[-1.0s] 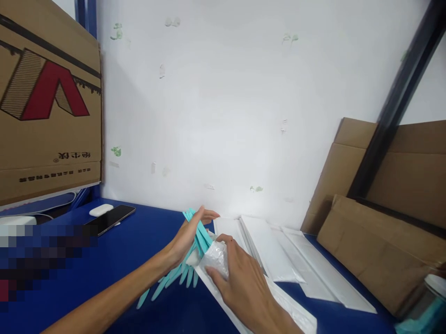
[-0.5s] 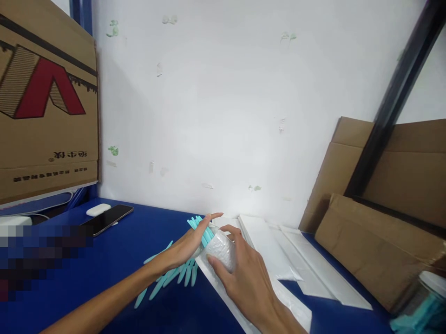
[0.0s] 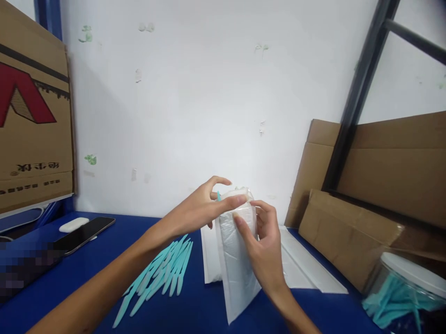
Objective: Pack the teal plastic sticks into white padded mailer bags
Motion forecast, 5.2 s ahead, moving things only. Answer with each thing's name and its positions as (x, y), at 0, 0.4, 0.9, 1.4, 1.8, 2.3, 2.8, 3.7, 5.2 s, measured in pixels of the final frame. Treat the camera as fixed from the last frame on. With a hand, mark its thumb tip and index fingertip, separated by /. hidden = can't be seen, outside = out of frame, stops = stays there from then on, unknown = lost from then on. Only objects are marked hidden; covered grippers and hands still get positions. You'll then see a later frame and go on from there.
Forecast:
white padded mailer bag: (238, 255) (232, 259) (229, 252) (225, 258) (225, 274) (245, 273) (236, 270) (221, 246) (216, 243)
bunch of teal plastic sticks: (152, 275) (152, 275) (152, 275) (152, 275) (152, 275) (152, 275) (152, 275) (152, 275) (139, 272)
left hand: (246, 195)/(232, 186) (233, 226)/(235, 205) (231, 217)/(235, 216) (220, 212)/(237, 211) (224, 216)/(228, 220) (234, 214)/(238, 214) (224, 198)/(232, 205) (214, 209)/(211, 208) (148, 269)/(141, 266)
right hand: (237, 217)/(248, 204) (243, 214)/(252, 203) (252, 209)/(254, 197) (254, 214)/(249, 213) (262, 219)/(247, 221) (245, 228)/(219, 225) (228, 223)/(219, 219) (228, 235)/(225, 227) (206, 264)/(207, 270)

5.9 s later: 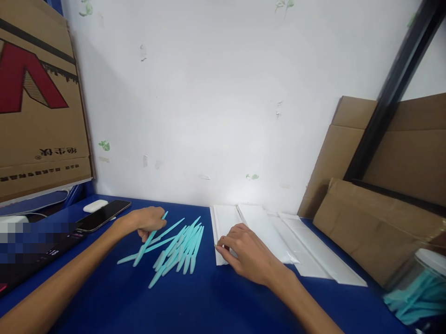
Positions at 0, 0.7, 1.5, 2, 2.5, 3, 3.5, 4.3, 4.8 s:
bunch of teal plastic sticks: (151, 238) (151, 240) (151, 242) (167, 221) (168, 232) (170, 223) (168, 222) (176, 226) (171, 224)

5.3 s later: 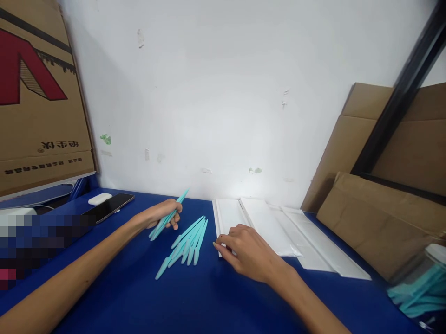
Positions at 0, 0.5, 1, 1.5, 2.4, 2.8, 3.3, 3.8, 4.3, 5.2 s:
bunch of teal plastic sticks: (168, 217) (177, 219) (176, 222) (177, 225) (178, 226) (180, 220) (178, 213) (174, 196) (182, 206) (181, 200)
left hand: (184, 211)/(181, 214) (192, 232)/(182, 230) (187, 232)/(180, 227) (187, 226)/(178, 227) (196, 235)/(185, 231) (193, 223)/(179, 222) (190, 203)/(187, 209) (186, 191)/(178, 203) (192, 199)/(185, 213) (193, 198)/(189, 201)
right hand: (217, 244)/(222, 253) (217, 246)/(222, 254) (217, 246)/(222, 254) (217, 247)/(221, 254) (216, 246)/(220, 253) (216, 247)/(221, 253) (217, 248)/(221, 256) (216, 247)/(220, 256) (218, 255)/(214, 247) (219, 250)/(218, 250)

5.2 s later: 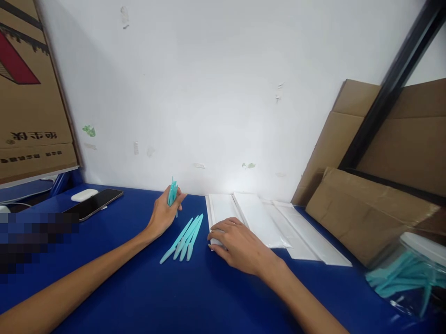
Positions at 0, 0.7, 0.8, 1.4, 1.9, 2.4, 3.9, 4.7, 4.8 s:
bunch of teal plastic sticks: (173, 196) (172, 192) (173, 193) (178, 199) (180, 207) (197, 226) (204, 227) stops
left hand: (186, 193)/(182, 197) (184, 191)/(185, 192) (186, 193)/(187, 194) (192, 197)/(184, 207) (194, 200)/(196, 205) (211, 223)/(215, 233) (219, 221)/(210, 246) (221, 230)/(212, 245) (220, 227)/(211, 248)
right hand: (212, 245)/(211, 244) (211, 245)/(209, 244) (211, 244)/(209, 244) (212, 244)/(209, 244) (212, 244)/(209, 244) (218, 212)/(215, 213) (221, 210)/(217, 216) (219, 209)/(218, 219) (220, 208)/(220, 220)

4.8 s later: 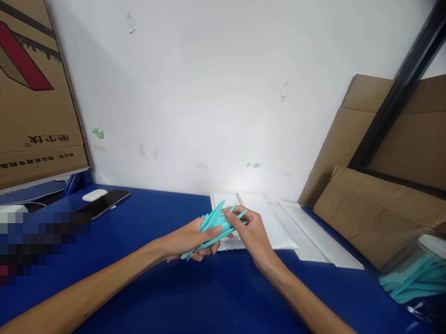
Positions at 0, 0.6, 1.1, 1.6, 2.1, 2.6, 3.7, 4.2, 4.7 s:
bunch of teal plastic sticks: (213, 229) (213, 230) (212, 230) (211, 228) (216, 228) (193, 205) (162, 190) (195, 144) (207, 155)
white padded mailer bag: (320, 235) (320, 235) (320, 235) (320, 235) (320, 235) (322, 231) (231, 221) (246, 212) (246, 206)
left hand: (226, 227)/(217, 248) (221, 216)/(219, 253) (222, 216)/(220, 251) (222, 217)/(216, 245) (229, 241)/(215, 238) (210, 199)/(202, 214) (176, 177)/(186, 190) (208, 129)/(211, 155) (219, 139)/(222, 161)
right hand: (226, 208)/(225, 220) (228, 209)/(224, 217) (228, 208)/(222, 215) (228, 207)/(221, 213) (239, 204)/(228, 195) (296, 214)/(303, 213) (223, 222)/(217, 207) (238, 204)/(235, 187) (248, 198)/(243, 189)

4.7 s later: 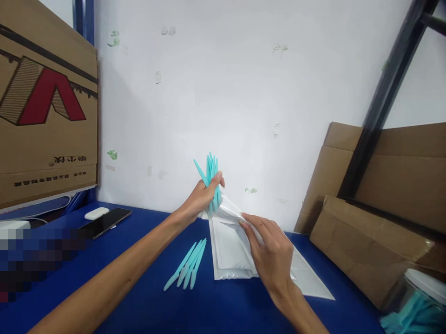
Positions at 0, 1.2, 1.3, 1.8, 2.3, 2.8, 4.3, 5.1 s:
bunch of teal plastic sticks: (212, 184) (221, 187) (221, 188) (214, 177) (216, 189) hidden hidden hidden
white padded mailer bag: (244, 232) (256, 249) (257, 252) (243, 260) (239, 261) (224, 264) (238, 252) (247, 265)
left hand: (223, 171)/(223, 189) (247, 190)/(242, 195) (248, 191)/(241, 198) (240, 173)/(231, 168) (234, 171)/(241, 191) (216, 162)/(216, 192) (259, 207)/(260, 204) (240, 200)/(244, 194)
right hand: (245, 224)/(242, 215) (258, 215)/(255, 211) (255, 218)/(252, 212) (246, 224)/(239, 216) (246, 227)/(240, 219) (230, 241)/(226, 223) (285, 217)/(275, 208) (246, 232)/(234, 227)

